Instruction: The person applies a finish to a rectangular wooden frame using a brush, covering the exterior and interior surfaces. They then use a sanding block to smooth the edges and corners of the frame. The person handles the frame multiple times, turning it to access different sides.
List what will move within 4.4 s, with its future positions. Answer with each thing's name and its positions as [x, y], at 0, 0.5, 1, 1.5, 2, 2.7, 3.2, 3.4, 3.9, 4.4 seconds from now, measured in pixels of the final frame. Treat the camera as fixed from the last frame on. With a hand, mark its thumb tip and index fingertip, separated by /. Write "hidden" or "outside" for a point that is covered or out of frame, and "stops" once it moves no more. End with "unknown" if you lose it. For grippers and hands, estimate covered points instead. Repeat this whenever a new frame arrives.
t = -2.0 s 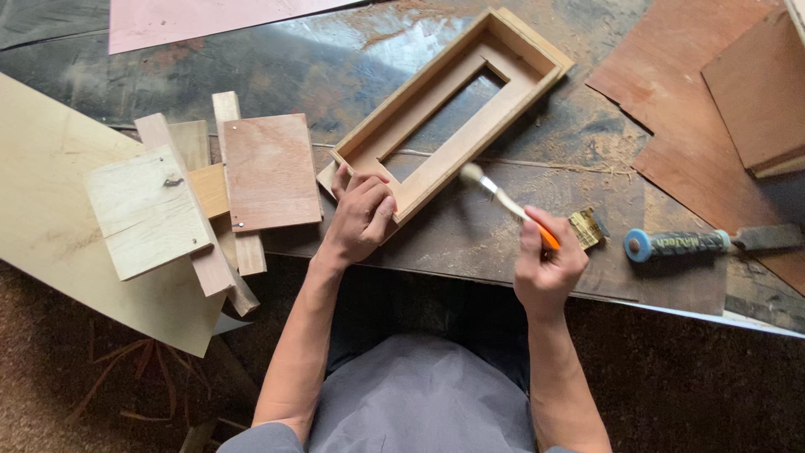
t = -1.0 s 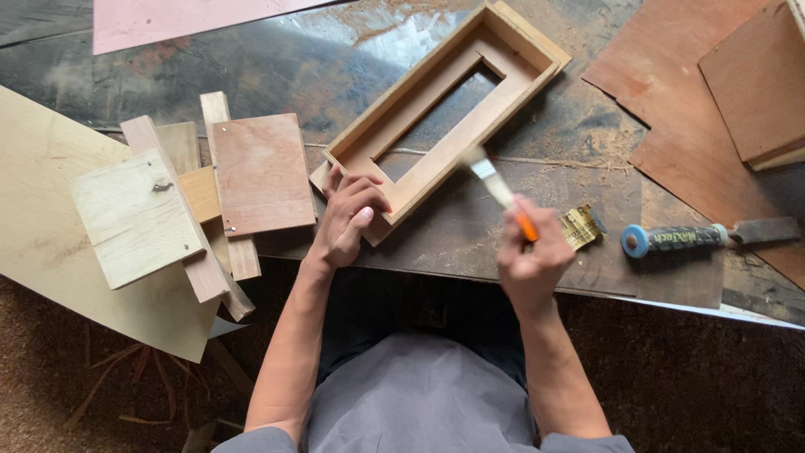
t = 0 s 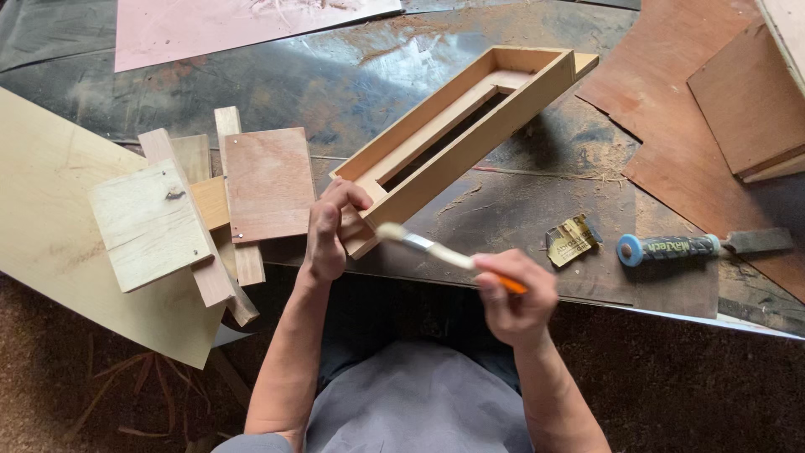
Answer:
paintbrush with orange-tipped handle: [450, 257] [421, 262] [499, 208] [622, 143] [602, 148] [596, 160] [474, 220] [566, 175] [509, 217] [489, 222]
left hand: [329, 208]/[367, 215] [285, 191]/[344, 208] [274, 182]/[338, 201] [280, 182]/[339, 201] [279, 181]/[341, 201] [277, 182]/[338, 204] [271, 183]/[335, 202] [274, 186]/[334, 204] [278, 192]/[337, 209] [278, 196]/[337, 212]
right hand: [483, 278]/[478, 261] [460, 281]/[458, 264] [534, 230]/[530, 222] [628, 178]/[629, 161] [630, 169]/[628, 151] [623, 182]/[612, 170] [504, 250]/[506, 230] [575, 211]/[576, 198] [510, 250]/[516, 236] [506, 256]/[510, 245]

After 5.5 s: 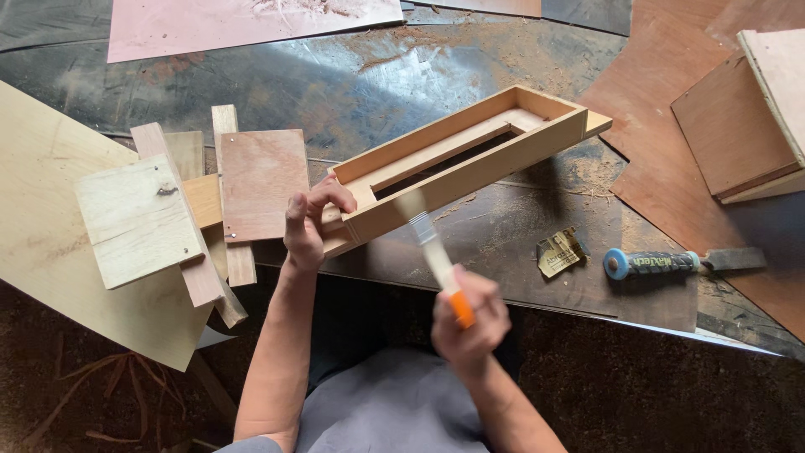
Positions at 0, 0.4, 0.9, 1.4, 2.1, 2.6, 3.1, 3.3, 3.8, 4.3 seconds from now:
rectangular wooden frame with slot: [459, 162] [461, 164] [462, 161] [477, 177] [485, 190] [471, 174] [465, 166] [465, 166] [470, 174] [473, 180]
paintbrush with orange-tipped handle: [436, 257] [529, 216] [419, 270] [550, 200] [551, 240] [470, 244] [568, 224] [499, 246] [533, 238] [626, 242]
left hand: [295, 194]/[347, 214] [295, 194]/[349, 216] [295, 196]/[349, 216] [284, 188]/[349, 209] [334, 154]/[350, 156] [350, 136]/[344, 168] [413, 241]/[394, 196] [441, 250]/[422, 201] [436, 247]/[418, 208] [431, 252]/[416, 214]
right hand: [447, 290]/[455, 278] [534, 252]/[537, 239] [438, 301]/[454, 290] [558, 239]/[564, 225] [573, 278]/[574, 257] [494, 255]/[493, 248] [573, 245]/[574, 234] [529, 263]/[527, 251] [558, 256]/[554, 249] [624, 259]/[620, 253]

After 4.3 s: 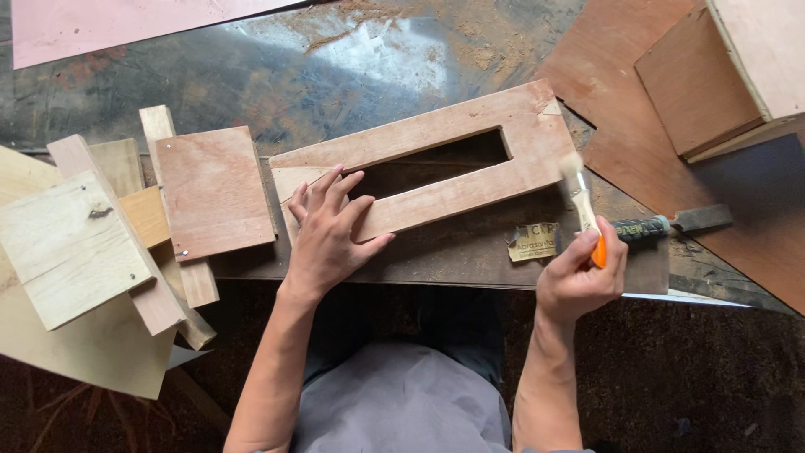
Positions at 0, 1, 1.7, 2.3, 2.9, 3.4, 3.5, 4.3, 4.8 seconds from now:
paintbrush with orange-tipped handle: [585, 210] [594, 190] [600, 175] [543, 161] [535, 154] [543, 145] [596, 153] [436, 203] [435, 183]
right hand: [584, 228]/[580, 221] [601, 209]/[599, 201] [606, 195]/[605, 187] [572, 173]/[573, 166] [544, 171]/[543, 163] [570, 159]/[567, 157] [590, 154]/[593, 151] [437, 219]/[440, 208] [435, 206]/[438, 189]

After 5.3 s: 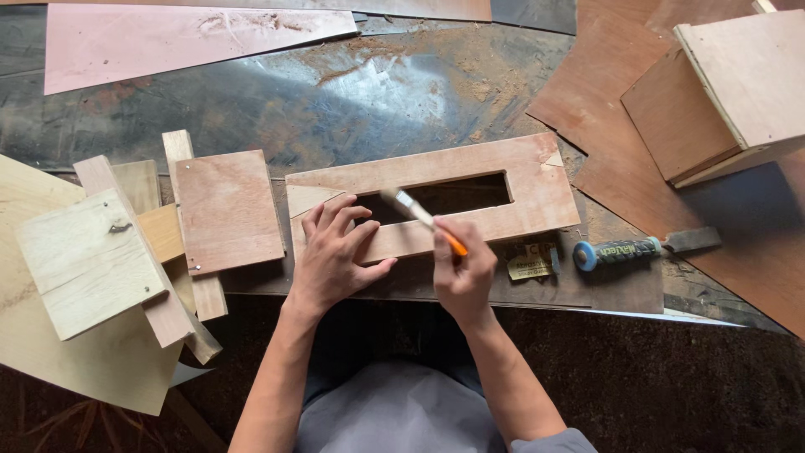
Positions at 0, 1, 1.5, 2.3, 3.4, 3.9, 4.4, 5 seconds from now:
paintbrush with orange-tipped handle: [424, 218] [376, 228] [361, 220] [354, 217] [342, 279] [349, 294] [332, 306] [387, 280]
left hand: [392, 266]/[376, 227] [278, 241]/[281, 231] [292, 244]/[290, 231] [323, 281]/[291, 234] stops
right hand: [439, 226]/[437, 214] [396, 234]/[392, 221] [361, 236]/[358, 220] [353, 243]/[353, 225] [357, 298]/[352, 276] [355, 320]/[355, 299] [352, 328]/[350, 303] [383, 314]/[386, 292]

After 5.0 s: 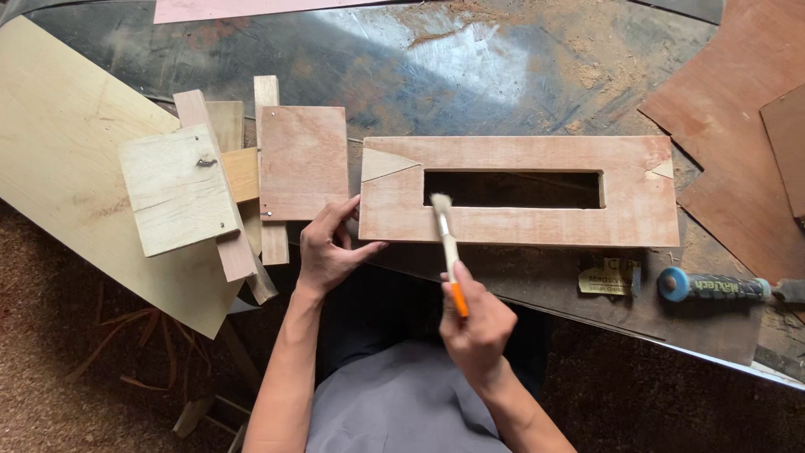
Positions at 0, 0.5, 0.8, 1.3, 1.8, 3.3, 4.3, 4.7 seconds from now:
paintbrush with orange-tipped handle: [450, 254] [433, 300] [534, 274] [612, 267] [665, 282] [687, 294] [699, 294] [681, 286]
left hand: [382, 245]/[357, 196] [380, 248]/[358, 199] [381, 249]/[359, 199] [381, 249]/[356, 200] [381, 247]/[356, 199] [558, 249]/[543, 206] stops
right hand: [440, 287]/[447, 266] [443, 320]/[450, 301] [552, 294]/[552, 279] [614, 285]/[614, 270] [687, 303]/[687, 286] [703, 317]/[701, 301] [707, 319]/[708, 305] [703, 309]/[701, 293]

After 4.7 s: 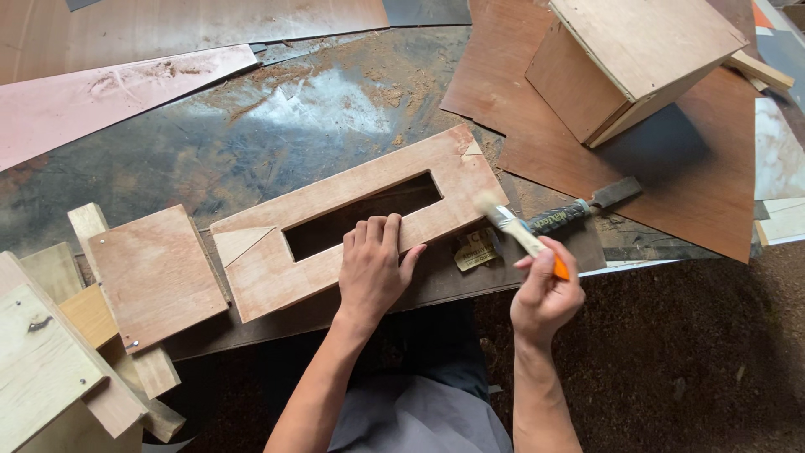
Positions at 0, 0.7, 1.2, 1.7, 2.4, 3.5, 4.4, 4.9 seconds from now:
paintbrush with orange-tipped handle: [523, 237] [506, 234] [516, 226] [510, 222] [494, 195] [482, 174] [453, 179] [430, 183]
right hand: [543, 248]/[539, 236] [540, 239]/[528, 229] [534, 241]/[530, 230] [528, 227]/[523, 215] [520, 198]/[514, 190] [500, 181]/[498, 176] [472, 180]/[469, 171] [431, 192]/[433, 184]

